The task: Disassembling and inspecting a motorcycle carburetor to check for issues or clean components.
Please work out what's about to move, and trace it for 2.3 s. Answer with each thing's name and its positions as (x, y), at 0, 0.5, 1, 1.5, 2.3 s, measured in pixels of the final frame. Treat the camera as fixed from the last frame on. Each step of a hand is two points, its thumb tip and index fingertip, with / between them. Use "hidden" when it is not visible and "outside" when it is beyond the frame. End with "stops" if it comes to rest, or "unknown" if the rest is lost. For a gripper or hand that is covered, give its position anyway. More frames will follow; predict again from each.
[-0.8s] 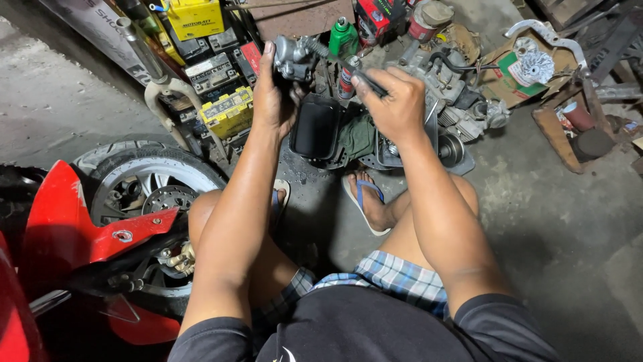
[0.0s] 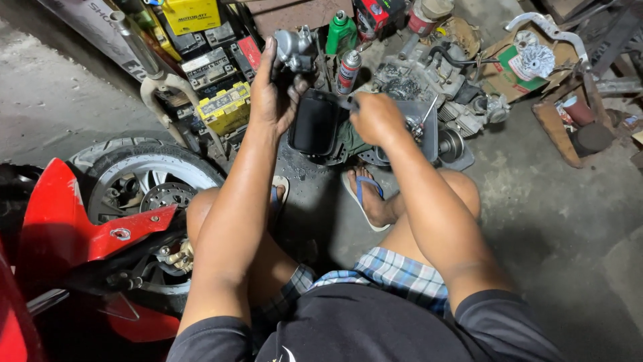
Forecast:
black-handled cleaning brush: (342, 102) (342, 110) (342, 119) (360, 55) (342, 71)
left hand: (268, 44)/(295, 41) (273, 47)/(292, 38) (285, 51)/(286, 36) (269, 44)/(288, 32) (294, 52)/(295, 36)
right hand: (358, 116)/(361, 106) (359, 140)/(356, 137) (354, 126)/(356, 120) (375, 75)/(380, 69) (355, 88)/(357, 76)

